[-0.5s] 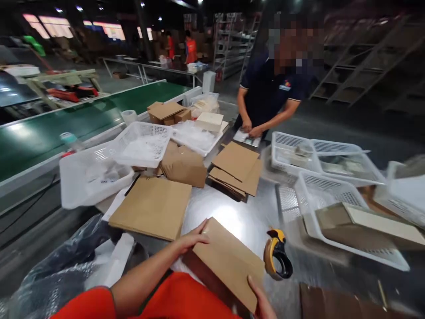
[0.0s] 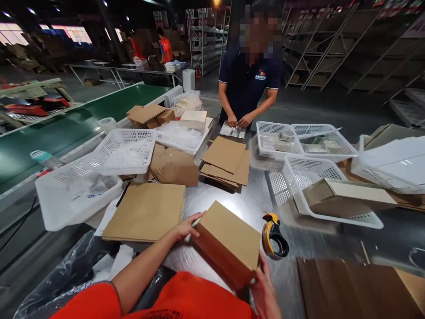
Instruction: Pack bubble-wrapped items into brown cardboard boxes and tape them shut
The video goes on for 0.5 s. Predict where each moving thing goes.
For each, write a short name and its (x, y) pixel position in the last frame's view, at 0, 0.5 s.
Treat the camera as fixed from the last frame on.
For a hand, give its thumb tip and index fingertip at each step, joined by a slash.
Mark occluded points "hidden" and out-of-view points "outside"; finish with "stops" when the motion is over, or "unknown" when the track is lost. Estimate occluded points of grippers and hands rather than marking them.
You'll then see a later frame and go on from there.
right hand: (254, 265)/(255, 253) (243, 256)/(255, 251)

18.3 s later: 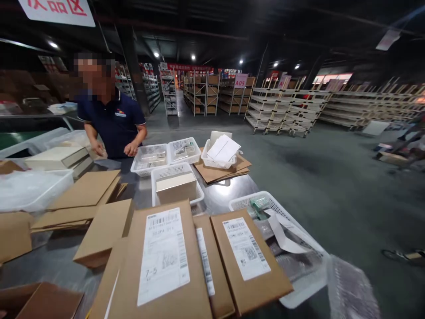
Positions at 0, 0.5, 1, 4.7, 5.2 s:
long brown cardboard box: (41, 303) outside outside outside outside
bubble-wrapped item with green top: (262, 219) hidden hidden hidden outside

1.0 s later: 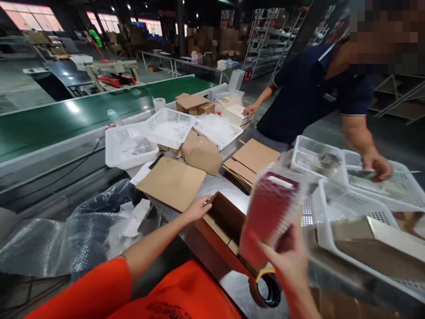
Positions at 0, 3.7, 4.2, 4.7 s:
long brown cardboard box: (227, 235) (224, 238) (224, 238) (234, 247)
bubble-wrapped item with green top: hidden hidden (261, 258) (255, 238)
left hand: (213, 204)/(214, 198) (327, 280)/(323, 261) (268, 252)/(271, 219) (228, 223)/(227, 196)

